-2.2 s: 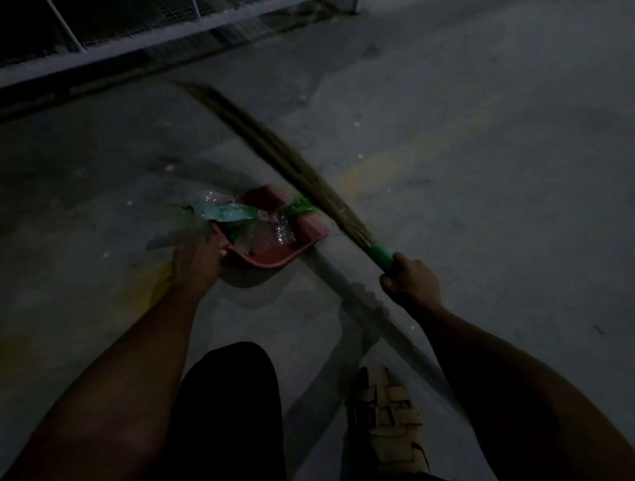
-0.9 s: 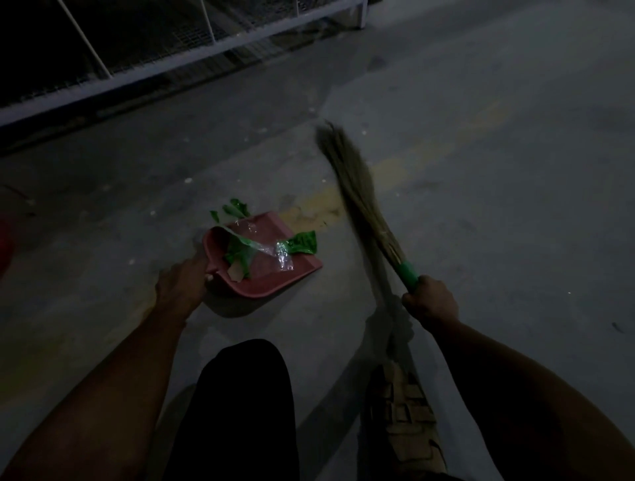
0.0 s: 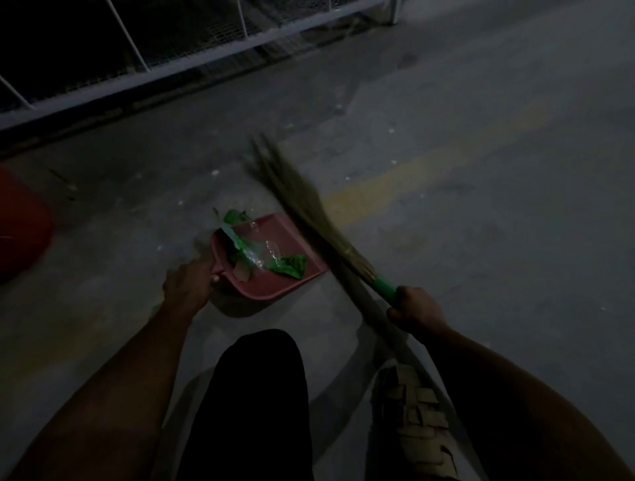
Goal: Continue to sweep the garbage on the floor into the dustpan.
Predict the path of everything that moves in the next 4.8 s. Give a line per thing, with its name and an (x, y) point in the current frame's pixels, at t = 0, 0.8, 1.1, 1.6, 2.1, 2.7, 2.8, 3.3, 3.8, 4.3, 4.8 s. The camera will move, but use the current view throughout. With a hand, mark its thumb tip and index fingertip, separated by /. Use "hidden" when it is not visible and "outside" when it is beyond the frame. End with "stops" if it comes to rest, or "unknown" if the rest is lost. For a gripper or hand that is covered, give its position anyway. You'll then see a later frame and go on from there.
grass broom with green handle: (349, 258) (322, 277) (316, 261) (300, 274) (375, 212) (481, 248) (460, 246) (451, 229) (416, 250) (574, 271) outside
red plastic dustpan: (266, 258) (250, 280) (242, 283) (235, 286) (319, 245) (362, 219) (363, 217) (363, 218) (356, 225) (449, 256) (574, 335)
green and clear plastic wrapper: (256, 250) (244, 265) (232, 275) (229, 270) (308, 235) (355, 212) (358, 208) (359, 207) (352, 204) (448, 247) (573, 322)
left hand: (214, 276)/(213, 260) (205, 300)/(204, 290) (188, 316)/(185, 305) (194, 311)/(190, 302) (271, 259)/(273, 249) (315, 219)/(314, 212) (317, 217)/(315, 211) (320, 222)/(317, 216) (317, 228)/(315, 216) (399, 247)/(399, 238) (516, 299)/(512, 292)
right hand: (393, 310)/(398, 302) (361, 323)/(372, 315) (355, 310)/(363, 304) (344, 316)/(350, 307) (395, 274)/(406, 272) (477, 304)/(489, 306) (464, 306)/(474, 308) (459, 288)/(468, 290) (441, 308)/(450, 306) (555, 338)/(571, 340) outside

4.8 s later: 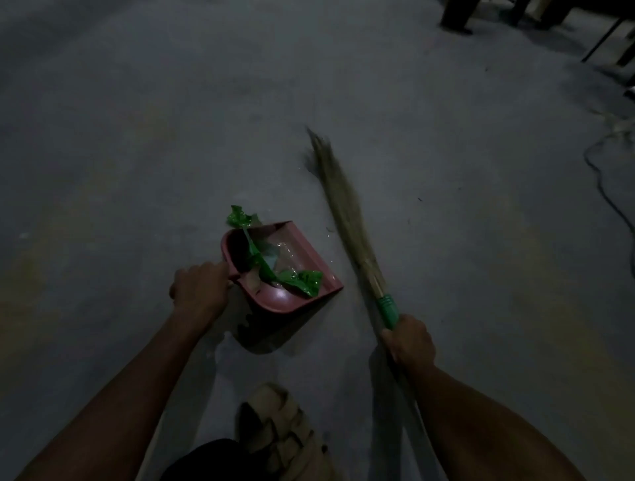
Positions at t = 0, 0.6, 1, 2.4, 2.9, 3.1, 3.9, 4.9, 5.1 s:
grass broom with green handle: (372, 275) (358, 243) (457, 260) (285, 265) (171, 255) (149, 269) (53, 425) outside outside
red plastic dustpan: (278, 268) (288, 255) (300, 247) (181, 292) (52, 376) outside outside outside outside
green and clear plastic wrapper: (270, 260) (276, 250) (288, 239) (173, 281) (45, 350) outside outside outside outside
left hand: (225, 278)/(220, 275) (239, 265)/(235, 258) (249, 256)/(249, 254) (119, 329)/(120, 331) outside outside outside outside outside
right hand: (384, 329)/(396, 328) (377, 299)/(384, 295) (449, 311)/(464, 318) (339, 316)/(340, 309) (234, 306)/(237, 300) (217, 320)/(222, 319) (185, 383)/(182, 386) (2, 218)/(26, 205) outside

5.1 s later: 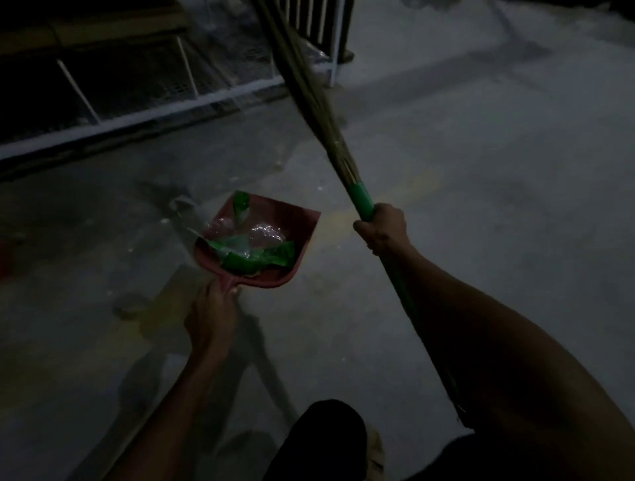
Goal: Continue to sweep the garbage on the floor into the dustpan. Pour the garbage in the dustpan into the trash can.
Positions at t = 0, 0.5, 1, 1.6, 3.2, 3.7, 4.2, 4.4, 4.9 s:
grass broom with green handle: (345, 169) outside hidden hidden outside outside outside outside hidden
red plastic dustpan: (258, 241) outside hidden hidden hidden hidden hidden hidden hidden
green and clear plastic wrapper: (246, 243) outside hidden hidden hidden outside stops
left hand: (231, 291)/(219, 287) outside unknown
right hand: (361, 225)/(369, 223) outside unknown

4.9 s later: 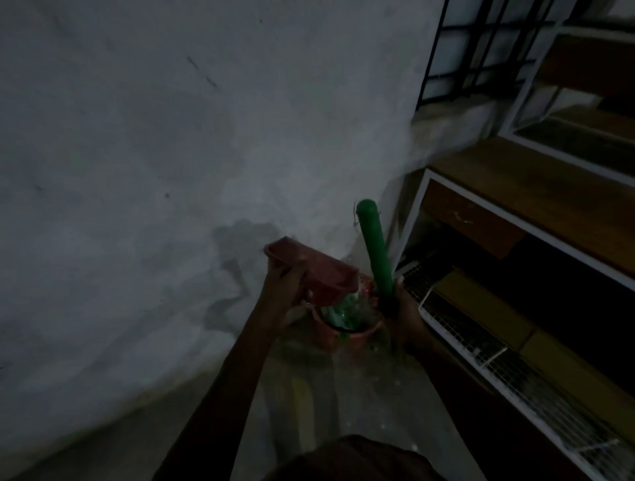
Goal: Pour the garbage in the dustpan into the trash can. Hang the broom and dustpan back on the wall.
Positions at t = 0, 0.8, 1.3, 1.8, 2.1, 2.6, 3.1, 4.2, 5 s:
grass broom with green handle: (383, 280) (381, 266) (409, 258) (407, 238) (390, 223) (365, 213) (330, 167) (368, 77) (370, 6)
red plastic dustpan: (314, 270) (329, 276) (349, 282) (341, 273) (331, 259) (303, 218) (284, 198) (333, 112) (319, 62)
left hand: (305, 262)/(308, 264) (323, 199)/(331, 219) (364, 203)/(341, 190) (350, 168)/(345, 189) (330, 162)/(325, 168) (307, 119)/(306, 122) (294, 115)/(293, 123) (345, 20)/(339, 11) outside
right hand: (390, 274)/(373, 283) (361, 277)/(365, 276) (382, 254)/(393, 248) (382, 233)/(395, 229) (365, 220)/(379, 218) (343, 187)/(350, 194) (305, 124)/(303, 122) (347, 5)/outside outside

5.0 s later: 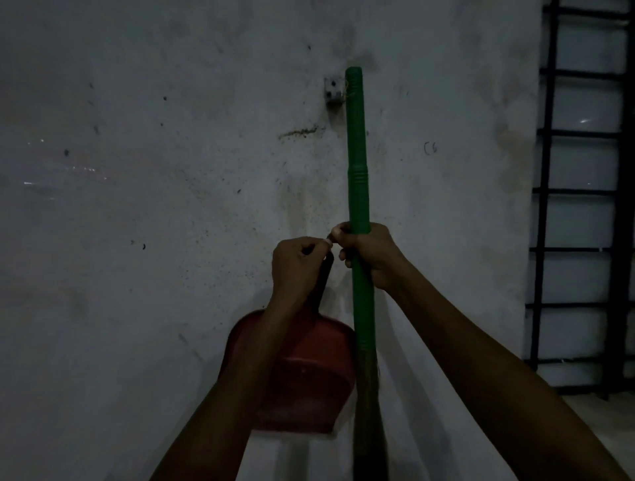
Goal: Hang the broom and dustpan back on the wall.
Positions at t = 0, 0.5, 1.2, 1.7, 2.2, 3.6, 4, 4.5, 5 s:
grass broom with green handle: (364, 312) (362, 261) (362, 188) (364, 207) (383, 256) (332, 298) (307, 274) (357, 246) (366, 259)
red plastic dustpan: (296, 365) (300, 302) (303, 222) (306, 238) (328, 237) (334, 238) stops
left hand: (326, 240)/(332, 255) (328, 181)/(330, 190) (332, 89)/(330, 100) (337, 112)/(330, 117) (328, 123)/(322, 124) (345, 103)/(332, 115) (335, 79)/(332, 90) (332, 94)/(326, 97) (330, 102)/(325, 104)
right hand: (332, 235)/(335, 234) (336, 178)/(342, 171) (339, 93)/(353, 92) (341, 116)/(357, 119) (352, 161)/(359, 171) (336, 150)/(339, 154) (341, 107)/(341, 119) (348, 94)/(353, 99) (344, 113)/(358, 112)

